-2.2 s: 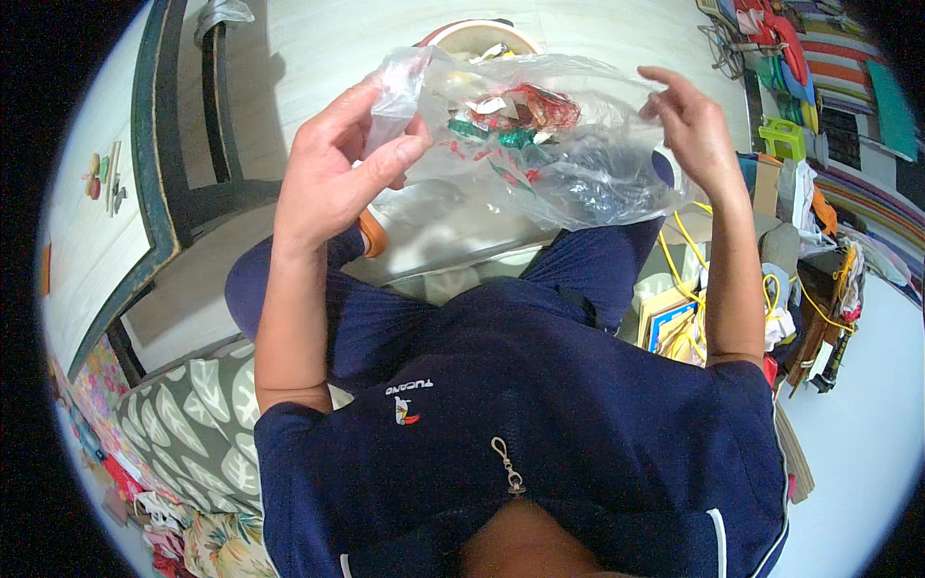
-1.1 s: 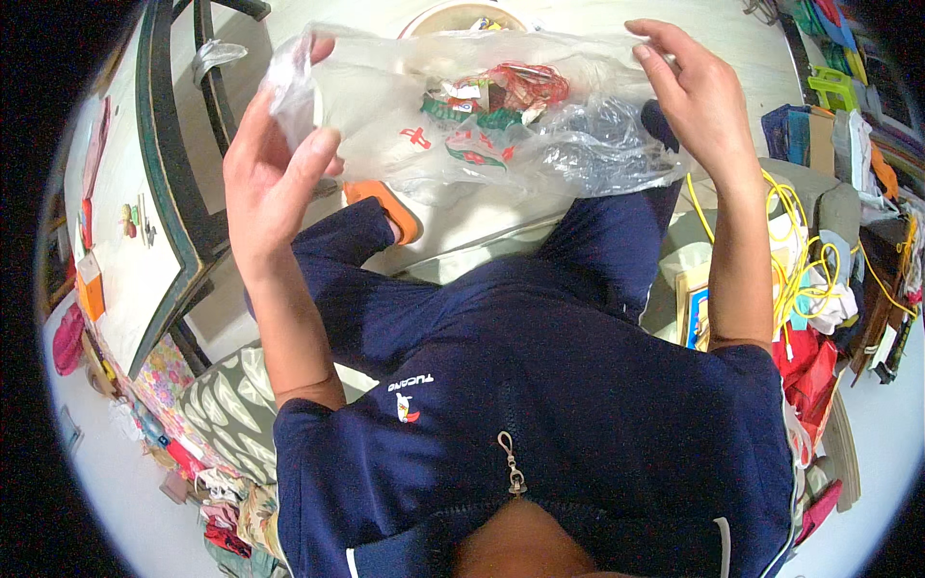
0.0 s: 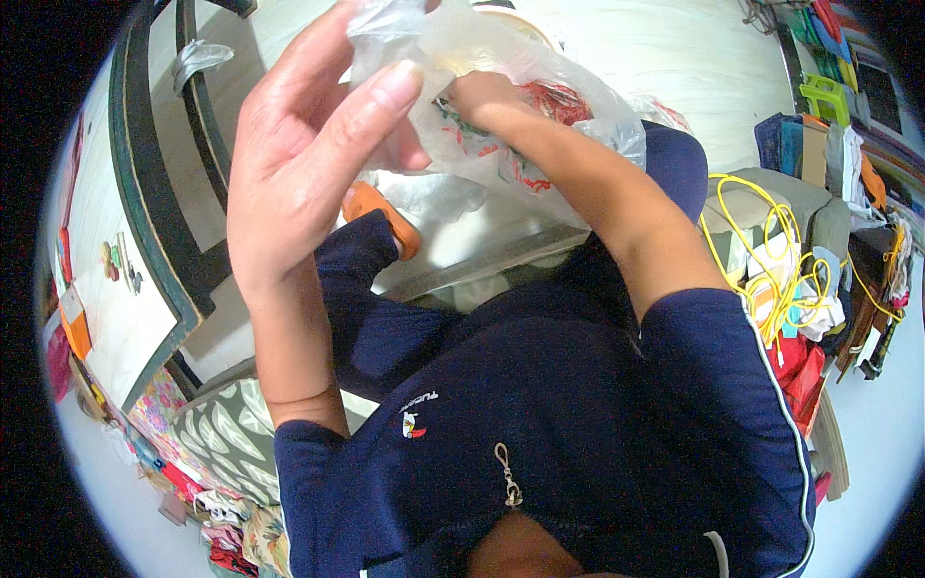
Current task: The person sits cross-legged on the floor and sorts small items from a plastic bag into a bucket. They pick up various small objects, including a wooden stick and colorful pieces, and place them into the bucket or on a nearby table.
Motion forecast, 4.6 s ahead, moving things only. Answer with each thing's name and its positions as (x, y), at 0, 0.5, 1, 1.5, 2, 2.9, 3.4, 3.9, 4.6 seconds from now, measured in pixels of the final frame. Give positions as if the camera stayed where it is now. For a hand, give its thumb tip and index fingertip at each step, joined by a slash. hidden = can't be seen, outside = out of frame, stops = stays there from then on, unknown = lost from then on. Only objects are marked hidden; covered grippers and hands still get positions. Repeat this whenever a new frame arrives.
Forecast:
clear plastic bag with red print and wrappers inside: (506, 116) (501, 111) (493, 107) (487, 118) (502, 117) (484, 110) (471, 100) (468, 98) (507, 103)
small metal ring clasp: hidden hidden hidden hidden hidden (472, 106) (495, 113) (508, 109) (482, 97)
left hand: (408, 61)/outside (388, 59)/outside (381, 75)/outside (392, 68)/outside (388, 78)/outside (381, 69)/outside (364, 63)/outside (363, 60)/outside (462, 97)/(462, 72)
right hand: (462, 102)/(462, 99) (458, 107)/(454, 103) (451, 106)/(451, 105) (470, 104)/(475, 96) (481, 102)/(483, 109) (473, 96)/(467, 103) (510, 122)/(488, 109) (520, 108)/(508, 111) (494, 111)/(513, 84)

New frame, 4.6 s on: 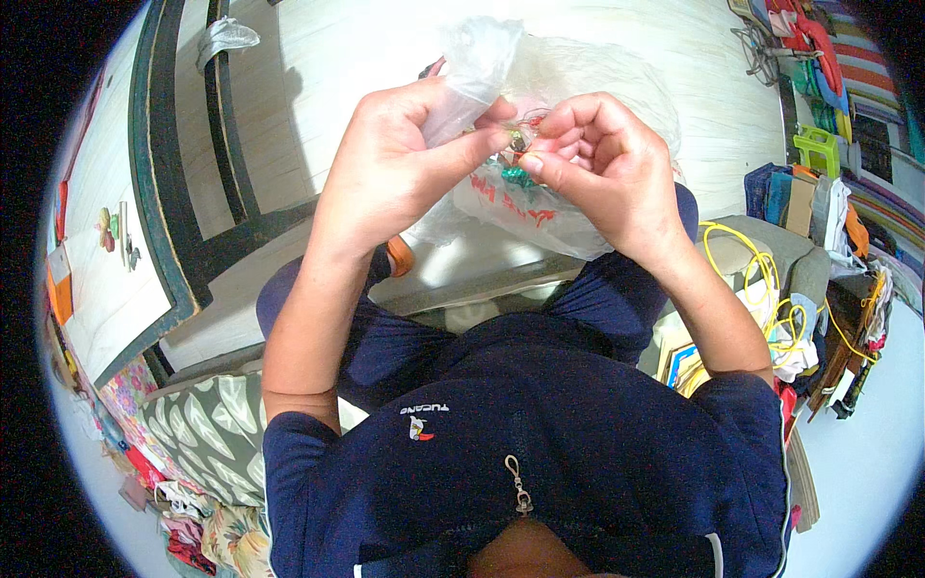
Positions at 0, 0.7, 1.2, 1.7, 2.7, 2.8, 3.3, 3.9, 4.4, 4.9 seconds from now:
clear plastic bag with red print and wrappers inside: (542, 152) (539, 144) (531, 146) (522, 150) (528, 148) (529, 148) (531, 154) (528, 149) stops
small metal ring clasp: (519, 142) (503, 127) (507, 115) (515, 110) (528, 103) (529, 102) (524, 109) (522, 108) stops
left hand: (504, 140)/(504, 114) (473, 121)/(479, 123) (482, 108)/(487, 115) (493, 106)/(498, 112) (498, 105)/(504, 110) (497, 105)/(504, 111) (506, 109)/(509, 107) (504, 99)/(502, 106) (497, 99)/(498, 105) (494, 90)/(492, 106)
right hand: (527, 156)/(546, 133) (526, 121)/(516, 145) (526, 119)/(505, 127) (535, 120)/(539, 104) (545, 97)/(541, 114) (548, 96)/(543, 113) (545, 101)/(538, 114) (547, 94)/(530, 116) (536, 98)/(523, 121) (532, 100)/(524, 121)

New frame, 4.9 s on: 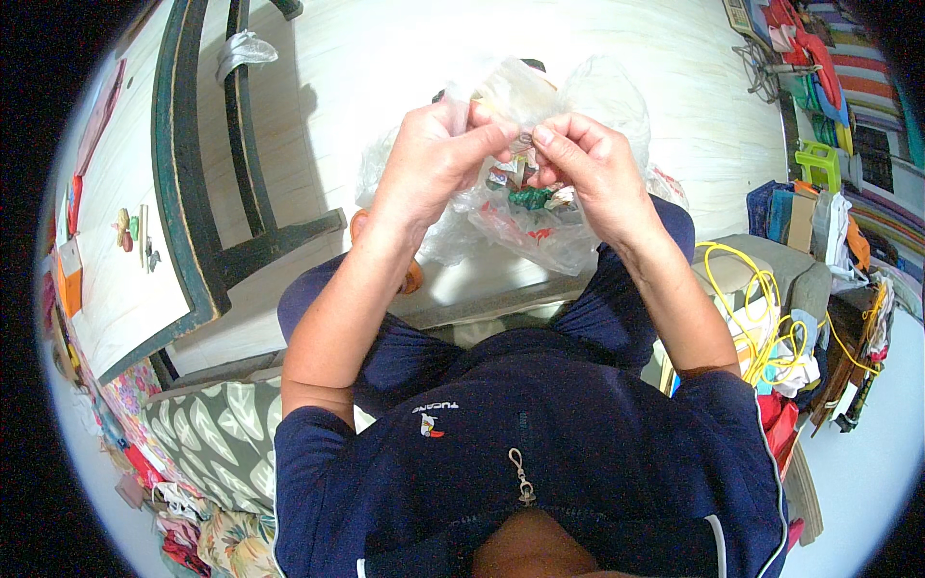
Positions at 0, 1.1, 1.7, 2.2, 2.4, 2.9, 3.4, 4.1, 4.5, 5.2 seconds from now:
clear plastic bag with red print and wrappers inside: (532, 176) (524, 172) (512, 174) (513, 175) (517, 175) (519, 175) (515, 174) (544, 234) (542, 244) (565, 242)
small metal ring clasp: (525, 137) (522, 158) (523, 163) (517, 161) hidden hidden hidden hidden hidden hidden
left hand: (505, 121)/(503, 136) (429, 105)/(455, 113) (432, 113)/(455, 119) (429, 113)/(454, 110) (431, 114)/(454, 103) (425, 129)/(422, 69) (423, 133)/(406, 68) (473, 228)/(467, 146) (481, 253)/(460, 157) (521, 250)/(490, 126)
right hand: (539, 131)/(532, 150) (528, 157)/(522, 158) (524, 170)/(521, 169) (517, 165)/(513, 167) (509, 169)/(506, 173) (489, 176)/(476, 162) (492, 182)/(489, 181) (577, 232)/(572, 211) (568, 272)/(570, 232) (579, 299)/(586, 248)

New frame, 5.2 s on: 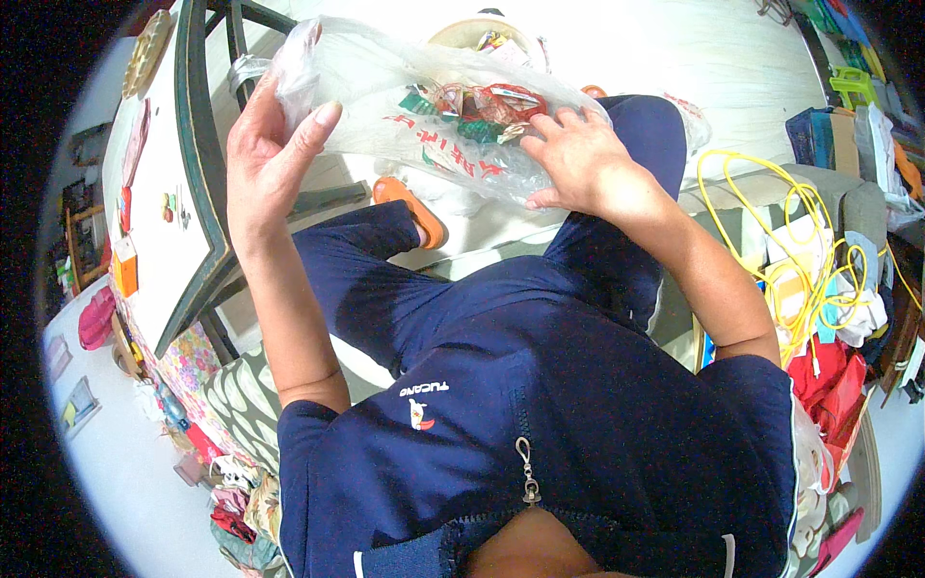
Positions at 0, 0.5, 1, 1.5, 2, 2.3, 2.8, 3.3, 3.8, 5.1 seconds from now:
clear plastic bag with red print and wrappers inside: (455, 118) (451, 121) (404, 109) (397, 91) (388, 94) (385, 95) (388, 103) stops
left hand: (336, 106)/(310, 47) (352, 84)/(333, 28) (309, 72)/(307, 20) (291, 53)/(297, 9) (274, 63)/(276, 22) (264, 70)/(272, 28) (270, 75)/(280, 26) (274, 71)/(282, 22) (276, 66)/(290, 23) (292, 69)/(295, 23)
right hand: (538, 198)/(534, 144) (457, 128)/(445, 116) (413, 91)/(417, 91) (407, 94)/(419, 85) (412, 88)/(418, 86) (419, 84)/(423, 82) (421, 95)/(422, 94) (408, 88)/(417, 80) (431, 83)/(432, 96) (454, 109)/(447, 105)

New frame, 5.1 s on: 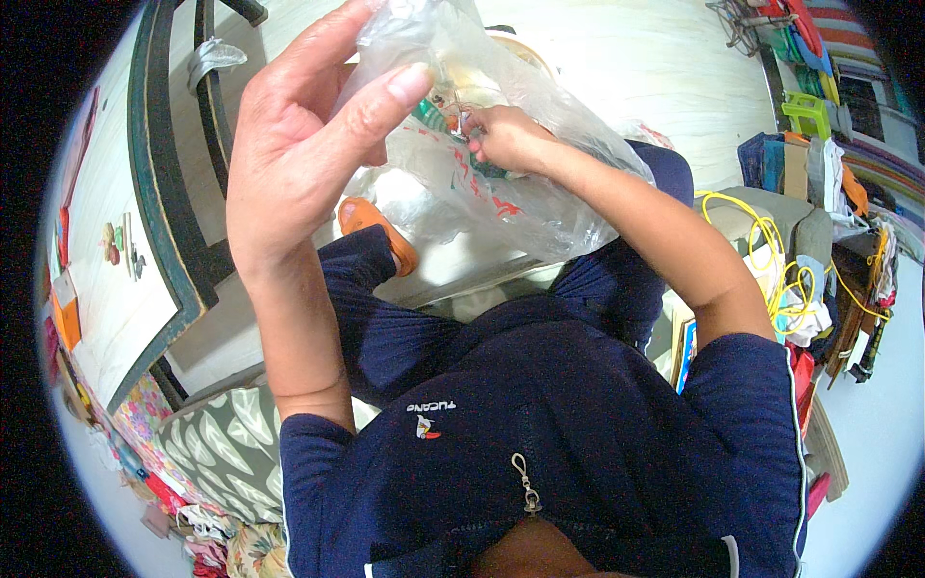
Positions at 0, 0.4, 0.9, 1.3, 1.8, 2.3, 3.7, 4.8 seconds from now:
small flat silver piece: hidden (490, 121) (506, 124) (500, 126) (509, 146) (531, 184) (521, 203) (479, 212)
left hand: (430, 75)/outside (444, 77)/(436, 7) (413, 65)/outside (401, 68)/outside (482, 194)/(496, 195) (514, 188)/(529, 201) (511, 207)/(518, 216) (472, 223)/(476, 220)
right hand: (479, 139)/(468, 132) (495, 119)/(491, 130) (505, 122)/(492, 107) (524, 101)/(496, 108) (541, 134)/(521, 121) (554, 196)/(537, 157) (522, 169)/(520, 190) (487, 201)/(482, 193)

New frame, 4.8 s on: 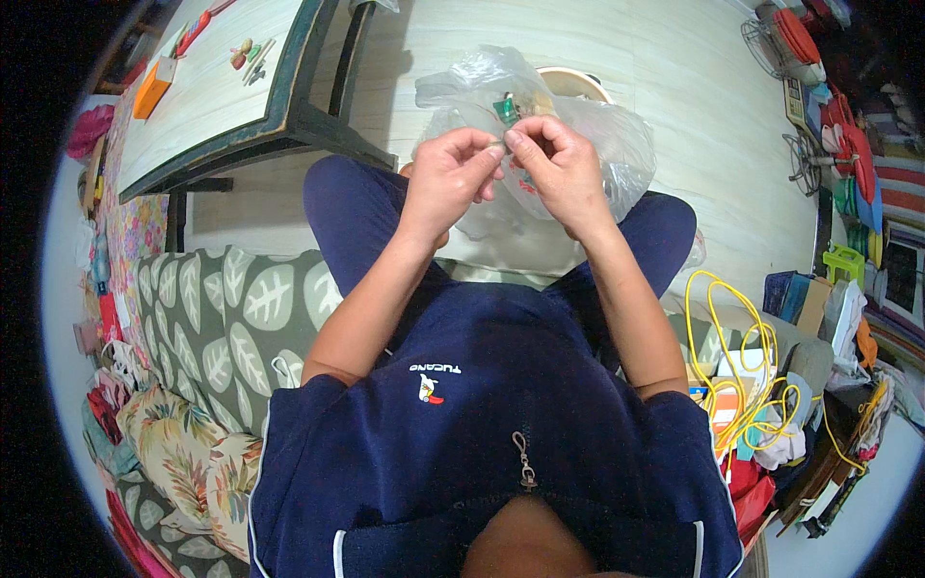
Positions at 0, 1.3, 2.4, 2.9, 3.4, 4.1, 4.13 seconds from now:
clear plastic bag with red print and wrappers inside: (535, 127) (530, 145) (548, 152) (562, 113) (564, 105) (570, 108) (579, 120)
left hand: (495, 148)/(499, 152) (356, 115)/(351, 97) (463, 127)/(468, 103) (552, 126)/(546, 65) (572, 63)/(573, 61) (562, 130)/(574, 86) (555, 142)/(572, 106)
right hand: (511, 137)/(511, 138) (572, 132)/(572, 142) (625, 213)/(614, 194) (596, 63)/(596, 45) (562, 120)/(616, 74) (557, 136)/(565, 120) (553, 147)/(563, 126)

